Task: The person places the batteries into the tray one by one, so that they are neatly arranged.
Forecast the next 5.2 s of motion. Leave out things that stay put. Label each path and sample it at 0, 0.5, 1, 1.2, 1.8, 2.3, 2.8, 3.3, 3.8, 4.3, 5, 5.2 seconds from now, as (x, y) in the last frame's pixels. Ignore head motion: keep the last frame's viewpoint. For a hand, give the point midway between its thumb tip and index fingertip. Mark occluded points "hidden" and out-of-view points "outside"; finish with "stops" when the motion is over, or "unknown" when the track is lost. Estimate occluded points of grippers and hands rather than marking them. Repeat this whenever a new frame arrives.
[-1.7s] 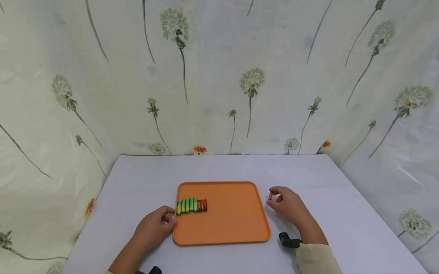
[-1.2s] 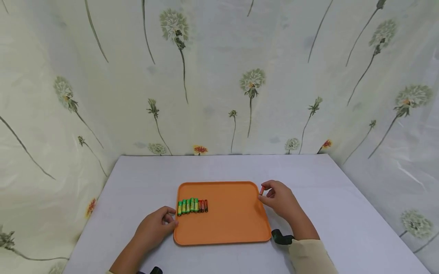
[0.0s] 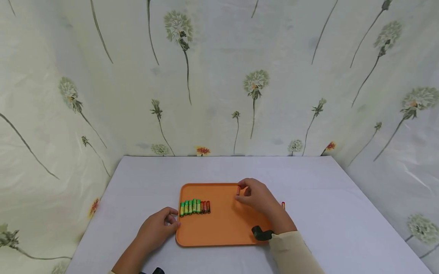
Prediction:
small red and black battery: (239, 190) (226, 194) (215, 199) (212, 203) (210, 205) stops
right hand: (244, 189) (232, 193) (221, 199) (218, 201) (216, 203) (216, 205) (216, 205) (216, 205) (217, 206) (220, 204) (236, 197) (244, 194)

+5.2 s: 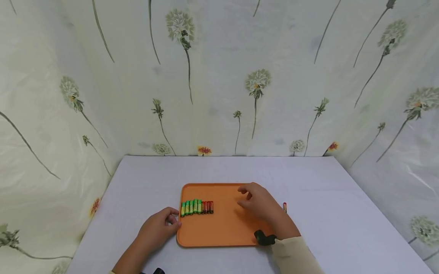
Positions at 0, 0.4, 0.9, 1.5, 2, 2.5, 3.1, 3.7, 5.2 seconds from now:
small red and black battery: (285, 207) (285, 207) (285, 207) (285, 207) (285, 207) (285, 207) (284, 206) (274, 197) (217, 200)
right hand: (245, 194) (266, 193) (281, 198) (284, 203) (286, 206) (287, 206) (285, 203) (276, 194) (222, 198)

